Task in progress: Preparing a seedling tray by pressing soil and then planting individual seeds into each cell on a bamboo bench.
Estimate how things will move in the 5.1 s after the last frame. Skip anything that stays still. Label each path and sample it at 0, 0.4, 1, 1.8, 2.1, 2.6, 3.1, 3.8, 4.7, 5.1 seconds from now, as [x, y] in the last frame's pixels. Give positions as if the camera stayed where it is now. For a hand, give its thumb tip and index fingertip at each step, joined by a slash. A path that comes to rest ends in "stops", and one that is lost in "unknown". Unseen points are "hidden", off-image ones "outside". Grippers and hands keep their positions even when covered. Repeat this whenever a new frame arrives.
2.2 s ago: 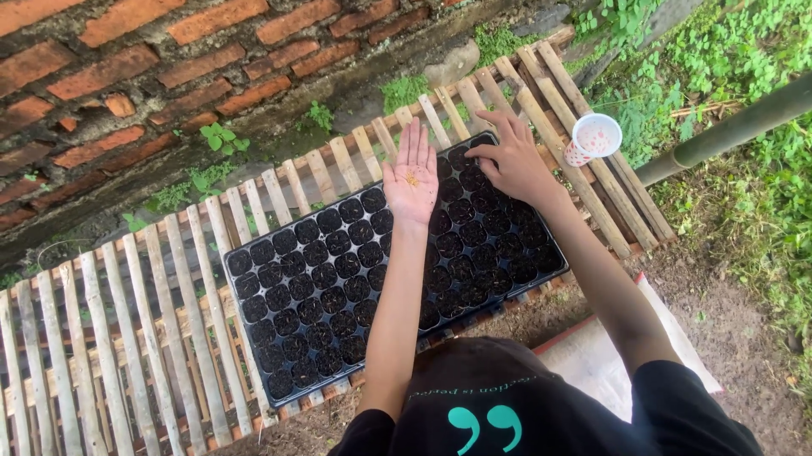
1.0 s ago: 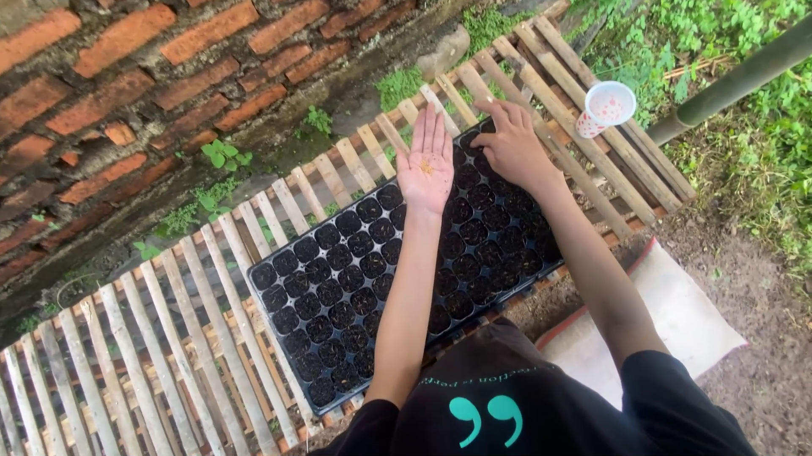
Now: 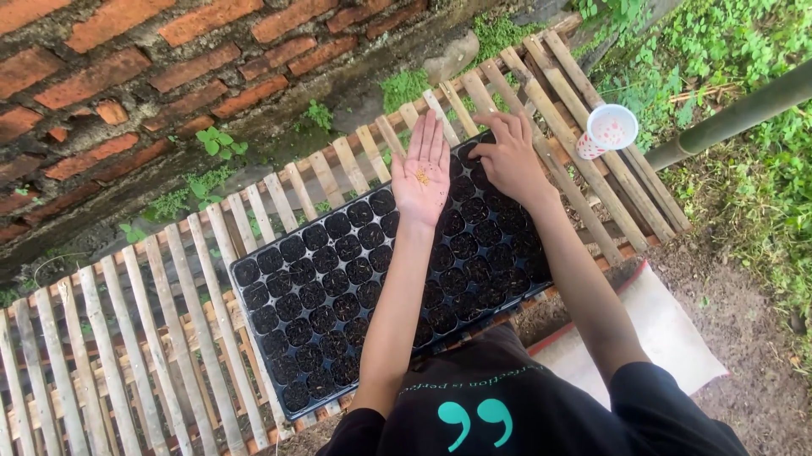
small pile of yellow seeds: [421, 177] [422, 181] [421, 178] [420, 164] [429, 164] [432, 166] [434, 168] stops
left hand: [391, 151]/[423, 117] [393, 154]/[424, 123] [392, 151]/[422, 119] [388, 142]/[419, 107] [391, 143]/[426, 104] [387, 148]/[427, 106] [390, 149]/[431, 109] [394, 150]/[434, 111] [397, 150]/[439, 112] [399, 150]/[441, 112]
right hand: [482, 157]/[472, 159] [492, 143]/[472, 156] [494, 145]/[477, 161] [492, 140]/[463, 136] [450, 161]/[443, 151] [438, 172]/[440, 164] [440, 171]/[439, 164] [448, 165]/[446, 160] [447, 168]/[447, 161] [447, 161]/[446, 155]

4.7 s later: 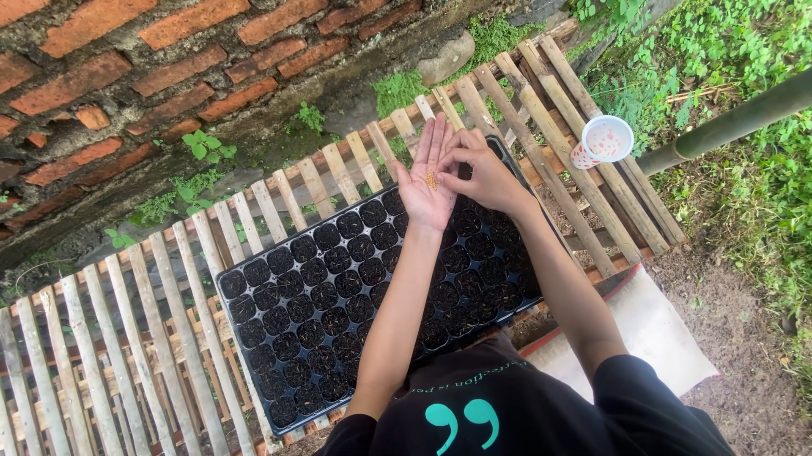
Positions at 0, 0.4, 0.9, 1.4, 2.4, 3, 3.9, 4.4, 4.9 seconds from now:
right hand: [438, 181]/[438, 174] [438, 174]/[437, 168] [438, 175]/[436, 170] [440, 184]/[439, 176] [466, 165]/[469, 161] [466, 169]/[471, 162] [469, 185]/[466, 160] [461, 191]/[459, 164] [465, 189]/[464, 167]

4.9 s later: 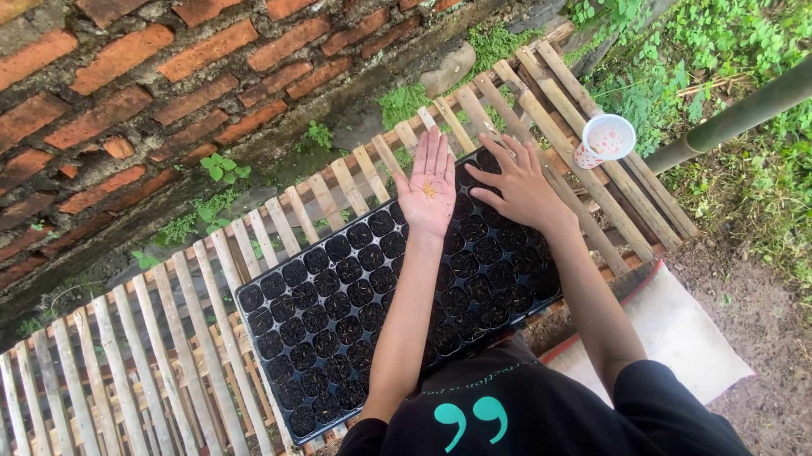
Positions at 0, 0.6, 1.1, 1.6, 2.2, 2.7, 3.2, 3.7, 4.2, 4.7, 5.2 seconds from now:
small pile of yellow seeds: [429, 190] [430, 190] [424, 187] [398, 195] [399, 206] [396, 209] [374, 216] [380, 215] [389, 205] [398, 203] [404, 203]
left hand: [390, 171]/[426, 133] [390, 171]/[427, 133] [386, 171]/[420, 130] [357, 182]/[386, 138] [359, 189]/[391, 147] [358, 193]/[387, 153] [335, 210]/[354, 165] [339, 206]/[361, 162] [350, 195]/[373, 153] [359, 191]/[385, 148] [363, 189]/[393, 145]
right hand: [468, 194]/[466, 172] [472, 188]/[465, 184] [470, 185]/[461, 175] [453, 199]/[449, 189] [445, 197]/[447, 186] [451, 198]/[448, 187] [457, 192]/[450, 186] [462, 182]/[457, 183] [454, 189]/[449, 190] [450, 191]/[449, 188] [432, 191]/[421, 181]

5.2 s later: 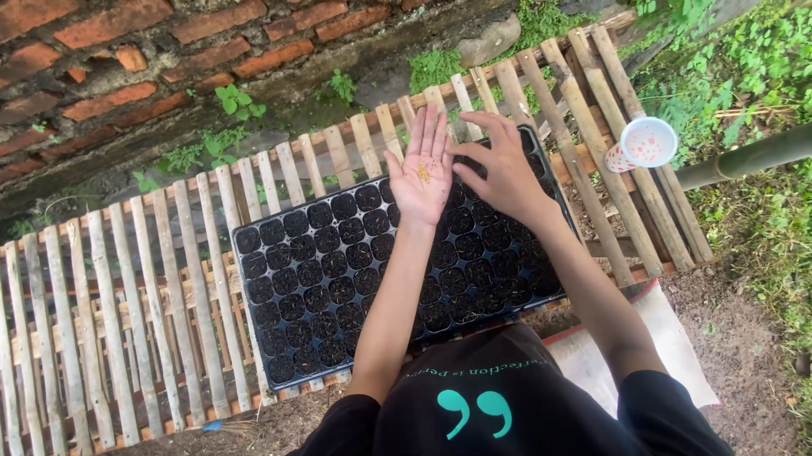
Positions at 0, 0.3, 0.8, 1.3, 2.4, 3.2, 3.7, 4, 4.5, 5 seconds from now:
right hand: [455, 166]/[446, 154] [437, 179]/[435, 168] [434, 182]/[433, 174] [444, 172]/[445, 166] [472, 163]/[477, 157] [463, 175]/[465, 159] [470, 168]/[464, 162] [485, 172]/[474, 162] [464, 191]/[465, 158] [461, 191]/[463, 163]

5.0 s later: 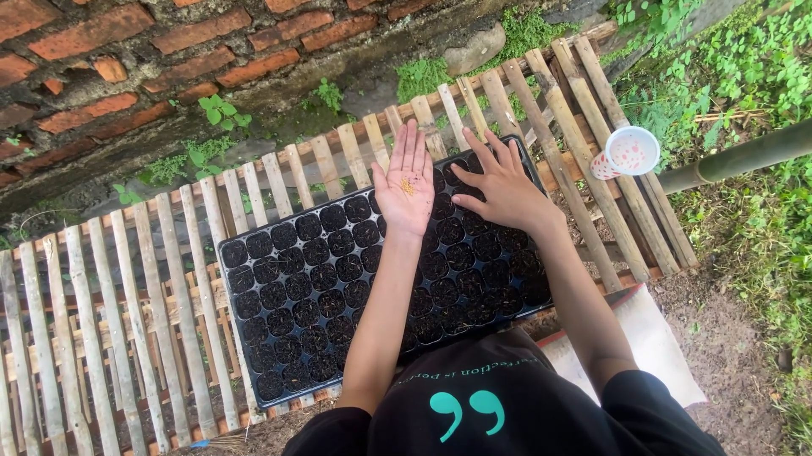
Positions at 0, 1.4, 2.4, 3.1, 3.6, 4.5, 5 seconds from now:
small pile of yellow seeds: [407, 186] [385, 185] [386, 185] [385, 186] [394, 187] [402, 188] [405, 188]
left hand: [370, 159]/[404, 126] [344, 161]/[374, 123] [345, 164]/[375, 125] [345, 164]/[376, 125] [352, 164]/[388, 125] [362, 164]/[399, 129] [366, 164]/[403, 129]
right hand: [451, 201]/[451, 172] [463, 178]/[470, 173] [441, 189]/[433, 185] [435, 159]/[425, 156] [400, 193]/[401, 181] [413, 188]/[413, 183] [411, 187]/[412, 183]

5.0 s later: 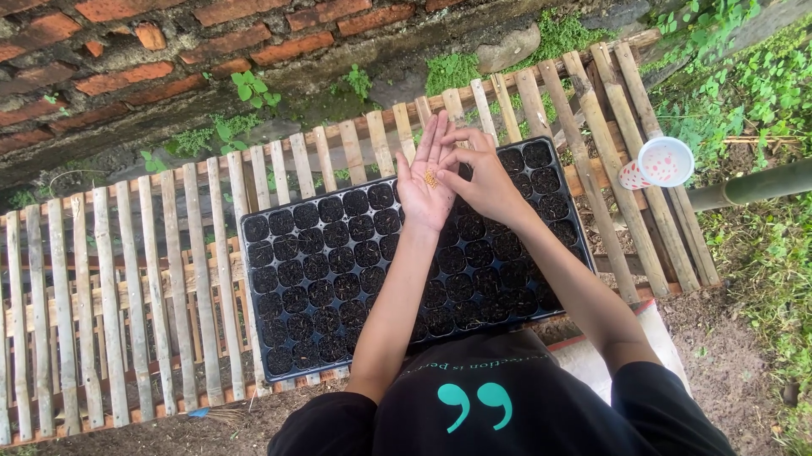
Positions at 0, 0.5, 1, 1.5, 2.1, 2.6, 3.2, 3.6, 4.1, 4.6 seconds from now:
small pile of yellow seeds: [430, 179] [430, 179] [408, 176] stops
left hand: [394, 151]/[434, 119] [396, 151]/[434, 119] [371, 156]/[403, 117] stops
right hand: [438, 177]/[439, 173] [439, 171]/[441, 171] [460, 161]/[466, 162] [457, 167]/[463, 168] [461, 171]/[461, 169] [452, 181]/[454, 170] [461, 176]/[465, 172] [457, 179]/[457, 171] stops

